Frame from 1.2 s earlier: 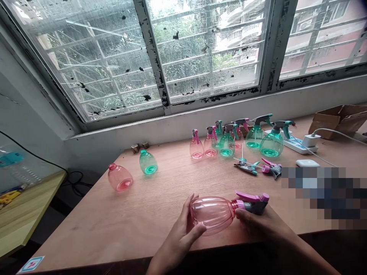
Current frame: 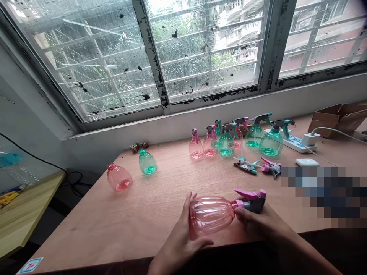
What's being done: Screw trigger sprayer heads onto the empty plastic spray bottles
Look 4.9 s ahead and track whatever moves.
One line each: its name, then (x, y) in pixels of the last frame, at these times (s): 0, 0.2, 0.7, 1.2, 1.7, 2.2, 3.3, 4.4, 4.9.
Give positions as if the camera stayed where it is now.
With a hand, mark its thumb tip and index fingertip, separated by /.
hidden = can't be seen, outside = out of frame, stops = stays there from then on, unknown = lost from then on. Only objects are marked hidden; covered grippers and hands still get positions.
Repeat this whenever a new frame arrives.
left hand: (213, 244)/(190, 192) (204, 229)/(192, 193) (203, 229)/(194, 195) (205, 230)/(194, 195) (204, 229)/(191, 193) (207, 234)/(193, 194) (209, 239)/(191, 193) (212, 244)/(191, 193) (210, 241)/(191, 193)
right hand: (235, 207)/(237, 212) (235, 207)/(236, 212) (235, 207)/(240, 216) (236, 206)/(236, 208) (236, 205)/(235, 203) (236, 206)/(234, 208) (235, 206)/(243, 220) (235, 209)/(246, 222) (236, 208)/(232, 206)

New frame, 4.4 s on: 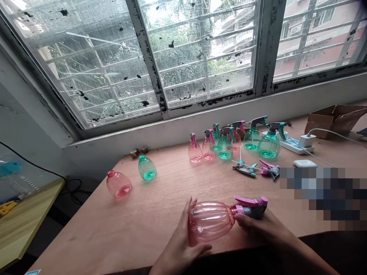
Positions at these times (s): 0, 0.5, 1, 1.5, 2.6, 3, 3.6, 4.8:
left hand: (212, 251)/(191, 198) (211, 247)/(191, 198) (210, 241)/(192, 197) (203, 228)/(194, 198) (208, 236)/(195, 198) (210, 238)/(197, 200) (213, 247)/(197, 201) (207, 238)/(191, 198)
right hand: (235, 213)/(246, 227) (235, 213)/(232, 211) (236, 213)/(236, 214) (237, 213)/(243, 220) (237, 213)/(242, 221) (236, 212)/(230, 203) (238, 211)/(237, 213) (238, 218)/(242, 222)

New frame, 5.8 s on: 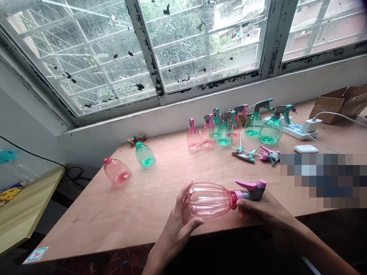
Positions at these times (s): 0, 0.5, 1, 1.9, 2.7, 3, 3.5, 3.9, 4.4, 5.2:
pink plastic bottle: (209, 200) (210, 200) (211, 197) (210, 196) (210, 195) (209, 192) (210, 191) (211, 195) (211, 194) (202, 199)
left hand: (204, 222)/(187, 184) (203, 217)/(189, 184) (201, 217)/(190, 187) (193, 209)/(188, 185) (196, 210)/(193, 189) (194, 208)/(192, 189) (194, 208)/(192, 189) (197, 210)/(193, 186) (198, 209)/(192, 186) (182, 221)/(179, 201)
right hand: (235, 200)/(228, 195) (234, 197)/(233, 202) (234, 194)/(235, 203) (233, 196)/(233, 198) (235, 196)/(232, 196) (234, 195)/(233, 197) (234, 194)/(232, 196) (235, 195)/(234, 194) (235, 196)/(235, 200) (229, 198)/(229, 198)

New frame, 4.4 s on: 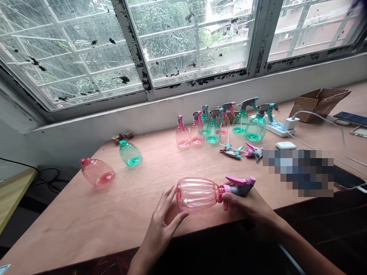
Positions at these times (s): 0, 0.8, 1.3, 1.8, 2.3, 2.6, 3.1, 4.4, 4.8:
pink plastic bottle: (197, 194) (188, 201) (171, 187) (160, 171) (166, 176) (172, 167) (172, 162) (167, 182) (196, 149)
pink and grey trigger sprayer head: (241, 187) (235, 191) (213, 171) (222, 165) (242, 162) (228, 149) (226, 148) (221, 154) (193, 125)
left hand: (184, 211)/(179, 187) (165, 227)/(162, 205) (162, 216)/(143, 196) (160, 191)/(135, 155) (156, 195)/(138, 155) (173, 189)/(143, 152) (169, 188)/(143, 154) (160, 194)/(148, 160) (107, 165)/(83, 157)
right hand: (221, 195)/(221, 199) (214, 198)/(215, 198) (203, 173)/(203, 187) (197, 168)/(199, 173) (217, 155)/(222, 176) (216, 144)/(226, 163) (213, 145)/(222, 163) (205, 150)/(207, 162) (186, 129)/(197, 133)

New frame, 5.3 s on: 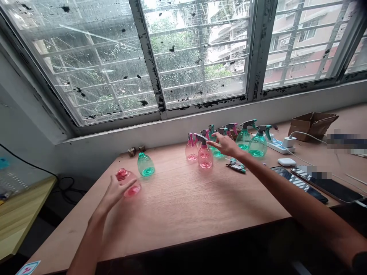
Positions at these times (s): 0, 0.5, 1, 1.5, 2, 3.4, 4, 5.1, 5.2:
pink plastic bottle: (130, 184) (205, 206) (197, 199) (201, 201) (196, 199) (201, 202) (202, 198) (202, 199) (202, 201)
pink and grey trigger sprayer head: (255, 166) (254, 167) (256, 176) (252, 182) (230, 199) (233, 204) (234, 200) (233, 203) (233, 203)
left hand: (138, 177)/(125, 172) (213, 218)/(199, 190) (198, 211)/(188, 189) (198, 214)/(197, 191) (195, 207)/(181, 188) (204, 214)/(183, 185) (201, 212)/(184, 185) (203, 213)/(183, 186) (201, 212)/(186, 187)
right hand: (208, 143)/(211, 138) (249, 169)/(245, 169) (251, 184)/(243, 176) (251, 194)/(233, 190) (226, 189)/(219, 188) (221, 204)/(220, 199) (223, 197)/(223, 196) (222, 199)/(222, 199) (222, 200)/(222, 200)

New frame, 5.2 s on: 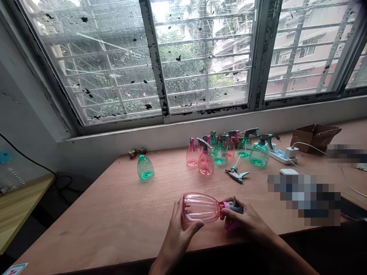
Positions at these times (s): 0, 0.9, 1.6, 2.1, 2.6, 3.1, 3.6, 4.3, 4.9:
pink plastic bottle: (201, 208) (201, 207) (202, 205) (203, 203) (203, 203) (203, 205) (203, 204) stops
left hand: (200, 220)/(185, 192) (202, 223)/(181, 192) (200, 221)/(184, 191) (200, 220)/(184, 191) (201, 221)/(184, 191) (201, 220)/(185, 192) (198, 214)/(191, 195) (195, 214)/(189, 199) (197, 216)/(188, 205)

